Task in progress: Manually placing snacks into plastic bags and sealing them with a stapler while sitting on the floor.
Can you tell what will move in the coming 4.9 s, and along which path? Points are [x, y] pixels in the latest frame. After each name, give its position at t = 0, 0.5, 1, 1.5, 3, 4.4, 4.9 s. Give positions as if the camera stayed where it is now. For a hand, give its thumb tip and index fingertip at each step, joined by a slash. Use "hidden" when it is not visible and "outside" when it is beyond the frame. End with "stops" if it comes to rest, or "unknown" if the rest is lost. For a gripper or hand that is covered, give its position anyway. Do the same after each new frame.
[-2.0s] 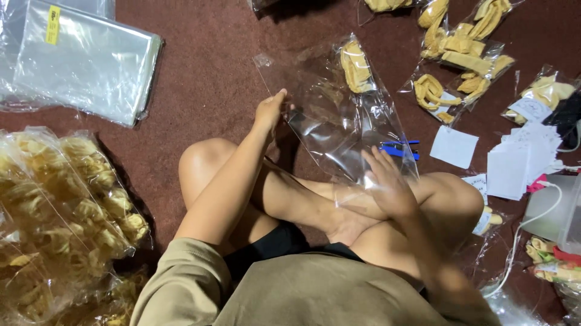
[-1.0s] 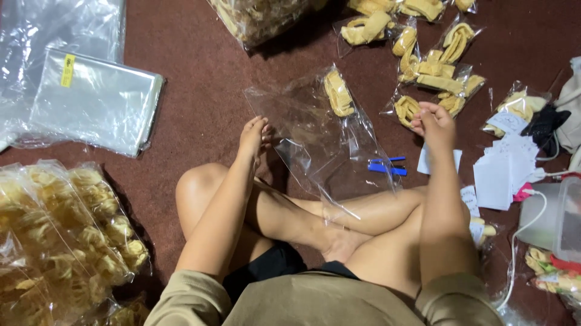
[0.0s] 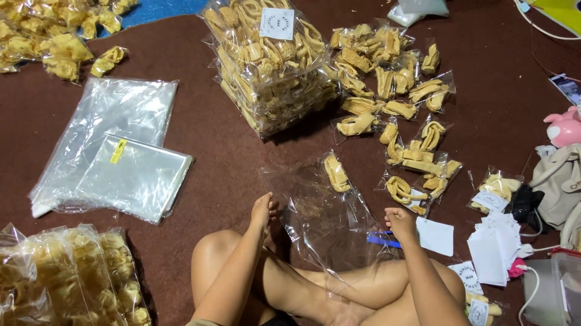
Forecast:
labelled packet of curled snacks: [404, 194] [405, 197] [393, 194] [339, 192] [296, 193] [301, 205] [298, 196]
left hand: [269, 194]/[273, 194] [272, 196]/[258, 183] [303, 215]/[304, 211] [310, 218]/[306, 197] [290, 195]/[290, 198] [296, 210]/[296, 204] [284, 193]/[292, 195]
right hand: [389, 215]/[387, 211] [421, 209]/[434, 205] [406, 210]/[411, 211] [365, 205]/[366, 200] [328, 220]/[320, 216] [329, 216]/[336, 195] [342, 218]/[339, 212]

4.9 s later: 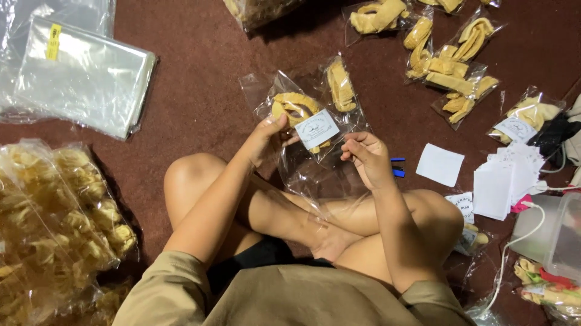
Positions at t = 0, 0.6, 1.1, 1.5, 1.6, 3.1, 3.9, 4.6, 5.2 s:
large clear plastic bag: [313, 145] [313, 145] [309, 130] [315, 131] [315, 131] [314, 125] [328, 128] [328, 123] [323, 124]
labelled packet of curled snacks: [303, 119] [380, 126] [410, 202] [361, 218] [363, 216] [325, 89] [325, 84] [330, 82] [331, 82]
left hand: [284, 112]/[294, 114] [343, 215]/[339, 178] [327, 210]/[333, 197] [330, 210]/[328, 213] [329, 207]/[327, 213] [299, 145]/[301, 129] [284, 118]/[295, 121] [285, 118]/[298, 123] [283, 116]/[286, 121]
right hand: [350, 143]/[348, 136] [361, 140]/[388, 124] [428, 213]/[419, 197] [380, 215]/[375, 198] [380, 214]/[373, 196] [317, 100]/[331, 77] [321, 102]/[314, 74] [323, 93]/[317, 72] [329, 192]/[328, 173]

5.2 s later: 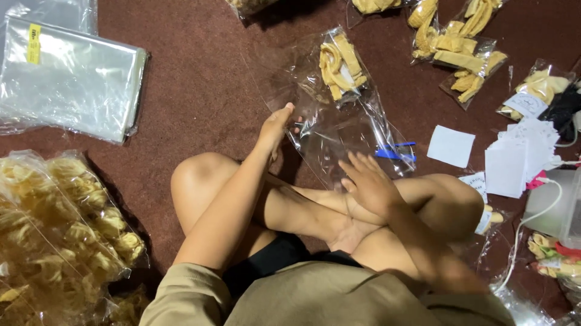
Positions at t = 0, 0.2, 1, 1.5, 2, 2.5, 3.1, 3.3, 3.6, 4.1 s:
packet of short yellow snacks: [475, 79] [475, 79] [475, 79] [479, 76] [484, 82] [426, 107] stops
packet of long yellow snack strips: [456, 53] [456, 53] [456, 53] [456, 53] [456, 53] [456, 53] [456, 53] [453, 47] [456, 46] [343, 73]
left hand: [290, 104]/[292, 107] [286, 102]/[285, 105] [280, 98]/[284, 96] [276, 94]/[285, 97] [278, 94]/[282, 91] [279, 98]/[278, 93] [280, 98]/[277, 92] [280, 98]/[277, 92] [278, 99]/[274, 93] [304, 119]/[301, 93]
right hand: [344, 183]/[341, 163] [379, 198]/[374, 181] [482, 90]/[481, 82] [466, 97]/[467, 99] [506, 96]/[510, 92] [450, 92]/[452, 88] [447, 86]/[447, 78] [439, 85]/[445, 75] [455, 79]/[455, 73] [379, 117]/[386, 105]

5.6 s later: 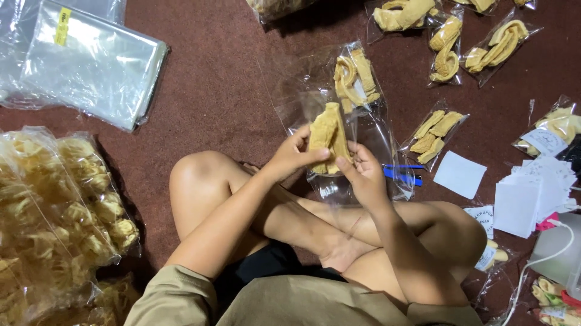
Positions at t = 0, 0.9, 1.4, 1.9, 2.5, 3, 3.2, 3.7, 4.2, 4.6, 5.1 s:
large clear plastic bag: [334, 118] [334, 118] [334, 118] [334, 118] [348, 124] [348, 125] [348, 124] [342, 122] [343, 124] [349, 124] [338, 116]
packet of long yellow snack strips: [329, 138] [322, 140] [337, 157] [380, 144] [458, 218] [426, 256] [404, 245] [387, 213] [338, 111] [334, 90] [316, 76]
left hand: [329, 154]/[326, 130] [327, 163]/[318, 122] [333, 161]/[333, 140] [351, 190]/[346, 141] [364, 213]/[377, 179] [362, 212]/[364, 196] [366, 210]/[366, 197] [373, 209]/[360, 207] [370, 199]/[360, 191] [323, 133]/[320, 140] [309, 124]/[321, 128]
right hand: [338, 160]/[341, 141] [340, 162]/[337, 142] [337, 165]/[344, 142] [390, 148]/[397, 128] [471, 208]/[458, 179] [416, 241]/[396, 232] [401, 237]/[383, 223] [387, 212]/[392, 184] [337, 109]/[341, 104] [333, 107]/[342, 82] [301, 84]/[314, 86]

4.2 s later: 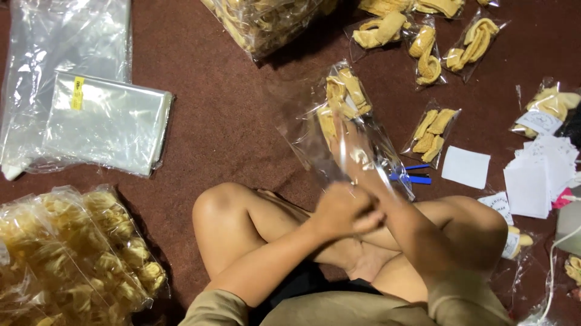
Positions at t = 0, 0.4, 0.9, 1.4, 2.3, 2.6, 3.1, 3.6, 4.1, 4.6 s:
large clear plastic bag: [338, 138] [344, 137] [332, 130] [338, 131] [339, 134] [338, 130] [339, 124] [337, 129] [338, 129] [338, 123]
packet of long yellow snack strips: [330, 127] [329, 111] [313, 104] [325, 99] [330, 105] [328, 101] [328, 94] [331, 91] [328, 91] [322, 87]
left hand: [375, 206]/[363, 200] [320, 148]/[318, 155] [305, 142]/[317, 144] [305, 149]/[318, 147] [287, 122]/[297, 120] [296, 117]/[306, 122] [297, 121]/[310, 125] [294, 123]/[307, 123] [293, 122]/[305, 123] [319, 146]/[305, 124]
right hand: [330, 124]/[334, 119] [326, 122]/[330, 98] [292, 106]/[305, 106] [323, 108]/[314, 86] [335, 120]/[319, 82] [325, 110]/[327, 81] [316, 107]/[310, 80] [328, 107]/[310, 89] [327, 115]/[320, 78] [323, 98]/[312, 77]

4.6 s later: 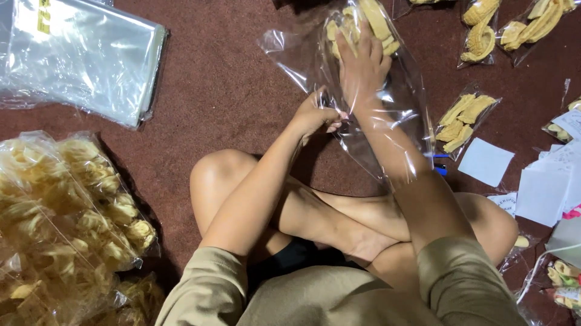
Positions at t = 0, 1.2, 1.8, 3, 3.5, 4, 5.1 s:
large clear plastic bag: [359, 91] [352, 88] [353, 77] [346, 100] [357, 105] stops
packet of long yellow snack strips: [340, 43] [340, 36] [334, 29] [348, 51] stops
left hand: [336, 117]/[320, 88] [307, 78]/[316, 75] [327, 97]/[322, 77] [306, 95]/[302, 98] [304, 136]/[297, 130] [313, 136]/[304, 123] [284, 154]/[265, 139]
right hand: [346, 59]/[338, 30] [349, 37]/[345, 35] [333, 36]/[342, 1] [450, 210]/[445, 200] [404, 230]/[413, 218] [397, 239]/[396, 232] [529, 270]/[529, 256]

